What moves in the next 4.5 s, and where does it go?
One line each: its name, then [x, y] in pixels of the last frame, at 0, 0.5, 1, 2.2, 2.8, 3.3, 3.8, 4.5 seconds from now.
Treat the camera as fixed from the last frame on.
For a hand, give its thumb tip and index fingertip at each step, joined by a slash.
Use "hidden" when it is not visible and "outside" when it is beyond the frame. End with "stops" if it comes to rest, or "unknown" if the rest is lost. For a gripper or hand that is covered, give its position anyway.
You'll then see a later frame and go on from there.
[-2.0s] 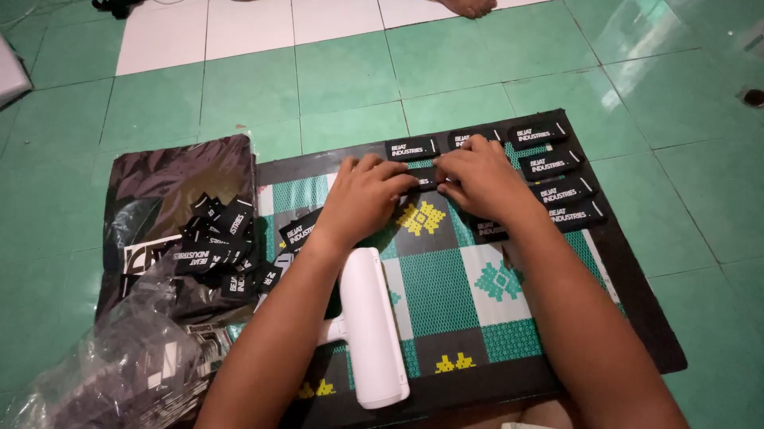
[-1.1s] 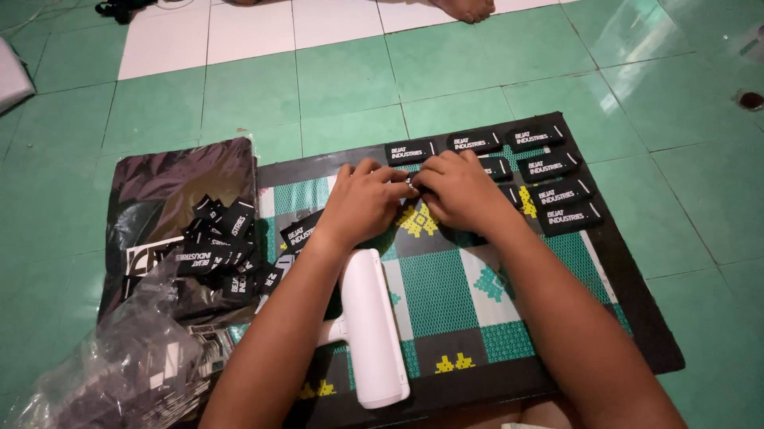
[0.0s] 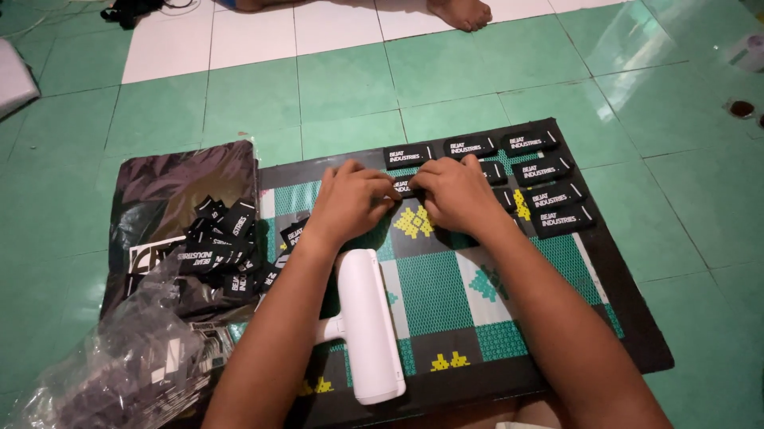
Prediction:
white lint roller: [369, 325] [369, 325] [369, 325] [369, 325] [369, 325] [378, 317] [504, 302] [588, 307]
stack of black labels: [411, 187] [410, 185] [411, 185] [415, 186] [382, 208] stops
left hand: [392, 205]/[389, 204] [392, 206]/[391, 195] [393, 212]/[392, 200] [394, 193]/[391, 182] [320, 170]/[315, 166] [316, 387]/[298, 329] [284, 361]/[289, 309] [300, 341]/[295, 312]
right hand: [429, 197]/[417, 187] [424, 192]/[419, 188] [426, 192]/[415, 186] [446, 171]/[439, 164] [413, 198]/[410, 185] [334, 385]/[368, 289] [487, 353]/[514, 284] [578, 346]/[613, 284]

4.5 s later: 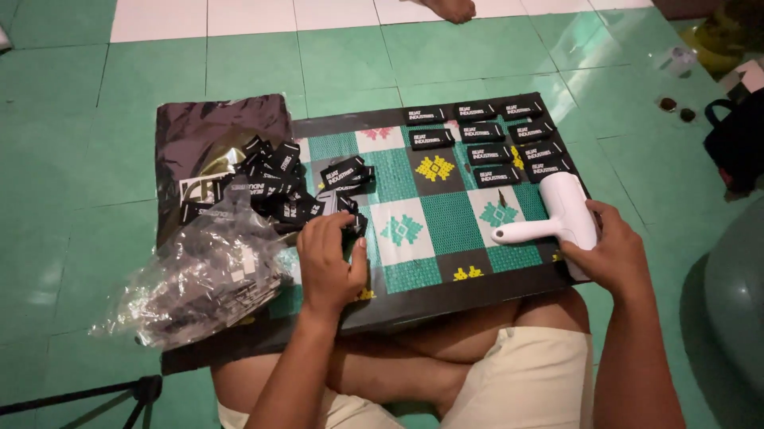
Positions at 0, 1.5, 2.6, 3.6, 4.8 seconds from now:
black clothing label: hidden [328, 176] [371, 186] [372, 179] [291, 170]
left hand: [359, 242]/[353, 220] [325, 185]/[330, 157] [358, 186]/[362, 183] [354, 187]/[342, 181] [289, 183]/[277, 172]
right hand: [566, 248]/[589, 204] [334, 189]/[333, 191] [389, 183]/[389, 175] [395, 174]/[389, 161] [392, 306]/[377, 323]

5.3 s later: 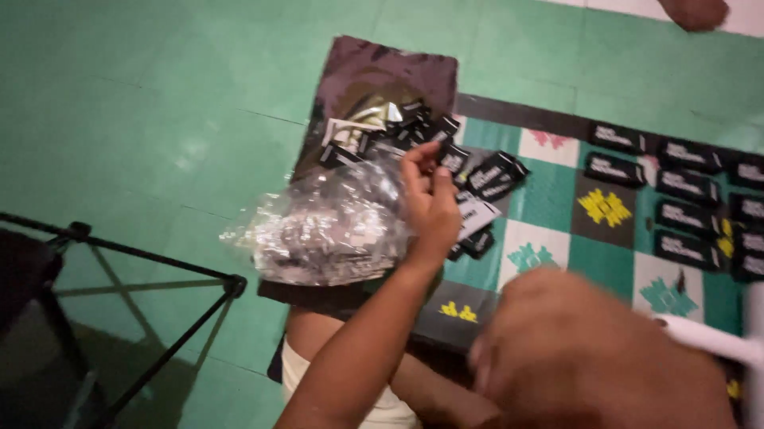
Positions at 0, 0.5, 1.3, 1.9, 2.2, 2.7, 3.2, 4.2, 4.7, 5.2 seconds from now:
black clothing label: [451, 161] [464, 191] [499, 198] [543, 226] [549, 248] [571, 251] [567, 254] [574, 256] stops
black clothing label: [473, 218] [473, 218] [473, 218] [473, 218] [473, 218] [473, 218] [473, 218] [483, 213] [488, 211] [546, 244]
left hand: [441, 170]/[435, 147] [443, 188]/[455, 168] [476, 197]/[489, 180] [517, 216]/[521, 223] [523, 234]/[522, 236] [540, 257]/[541, 250] [541, 256]/[536, 259] [493, 228]/[494, 198] [487, 221]/[489, 198] [541, 227]/[552, 200]
right hand: [477, 394]/[486, 405] [493, 187]/[486, 165] [519, 199]/[518, 184] [556, 221]/[551, 211] [568, 246]/[560, 236] [593, 259]/[590, 239] [584, 264]/[583, 246] [590, 245]/[591, 239] [589, 242]/[587, 235] [560, 249]/[565, 225]

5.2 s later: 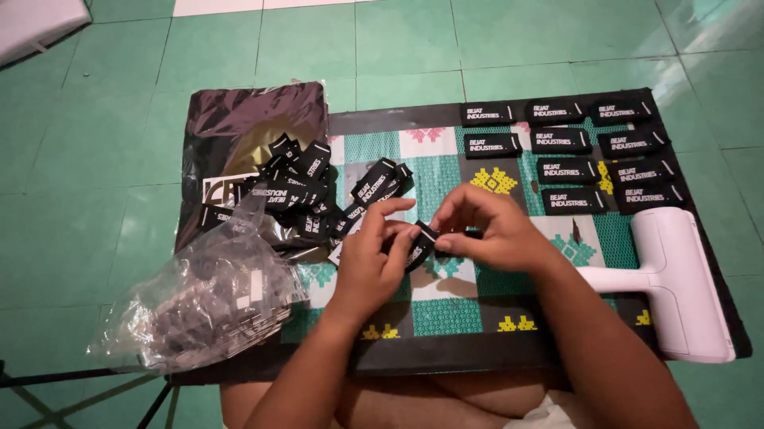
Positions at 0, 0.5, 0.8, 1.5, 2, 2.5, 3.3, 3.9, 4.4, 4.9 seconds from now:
black clothing label: [418, 248] [436, 229] [435, 226] [439, 222] [447, 228] [458, 240] [464, 244] stops
left hand: [412, 231]/[413, 203] [409, 232]/[403, 203] [404, 226]/[400, 203] [415, 237]/[421, 233] [424, 240]/[428, 219] [436, 252]/[444, 236] [444, 264]/[451, 228] [442, 259]/[446, 243] [443, 261]/[445, 244] [442, 264]/[442, 250]
right hand: [438, 246]/[436, 221] [459, 219]/[463, 205] [463, 219]/[466, 203] [464, 217]/[454, 205] [475, 231]/[467, 213] [479, 237]/[476, 232] [484, 257]/[477, 214] [484, 257]/[476, 222] [491, 264]/[480, 227] [485, 260]/[473, 220]

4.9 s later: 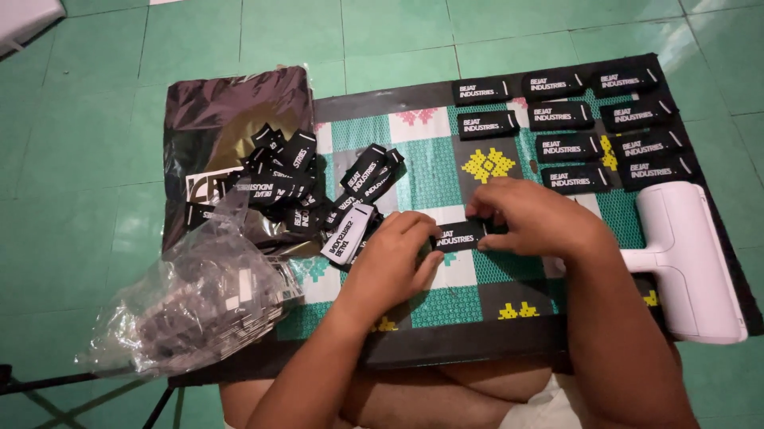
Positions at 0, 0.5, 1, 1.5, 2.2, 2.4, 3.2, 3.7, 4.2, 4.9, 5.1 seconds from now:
black clothing label: [346, 232] [361, 221] [358, 212] [377, 217] [436, 249] [445, 228] [462, 234] stops
left hand: [438, 253]/[438, 238] [377, 228]/[358, 203] [352, 227]/[339, 193] [366, 205]/[367, 184] [428, 242]/[420, 198] [426, 241]/[418, 205] [431, 238]/[440, 240] [436, 259]/[441, 229] [437, 254]/[439, 237] [445, 255]/[441, 242] [443, 252]/[445, 243]
right hand: [484, 246]/[469, 205] [474, 220]/[479, 203] [476, 216]/[475, 199] [456, 220]/[455, 198] [444, 224]/[429, 195] [461, 202]/[453, 178] [477, 212]/[469, 207] [488, 237]/[485, 210] [495, 250]/[475, 216] [505, 234]/[492, 201] [492, 240]/[485, 215]

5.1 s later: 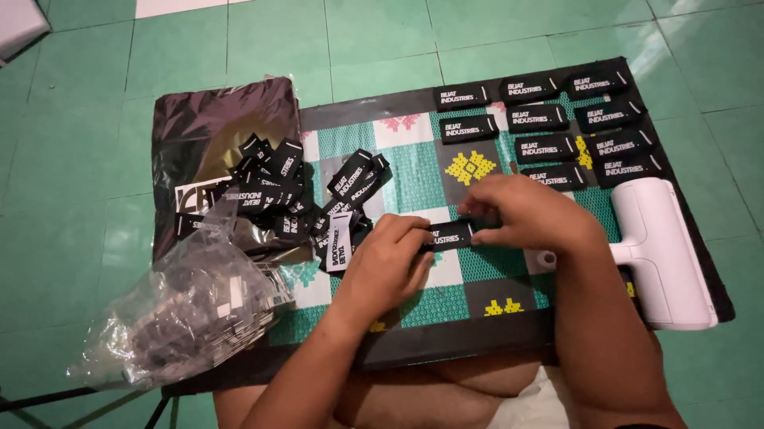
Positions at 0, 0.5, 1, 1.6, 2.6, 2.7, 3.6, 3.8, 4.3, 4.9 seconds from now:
black clothing label: [338, 241] [338, 241] [338, 241] [338, 241] [347, 231] [347, 229] [432, 186] [428, 194] [430, 195] [430, 205]
left hand: [429, 252]/[430, 243] [425, 249]/[428, 244] [437, 247]/[434, 240] [437, 249]/[435, 238] [363, 243]/[341, 230] [354, 244]/[341, 231] [422, 185]/[423, 183] [410, 193]/[413, 200] [412, 197]/[412, 199] [422, 217]/[417, 200]
right hand: [475, 239]/[468, 215] [473, 238]/[467, 217] [473, 240]/[471, 220] [486, 230]/[474, 208] [463, 220]/[466, 205] [464, 221]/[466, 206] [444, 188]/[453, 195] [443, 188]/[454, 193] [453, 188]/[458, 193] [452, 184]/[456, 192]

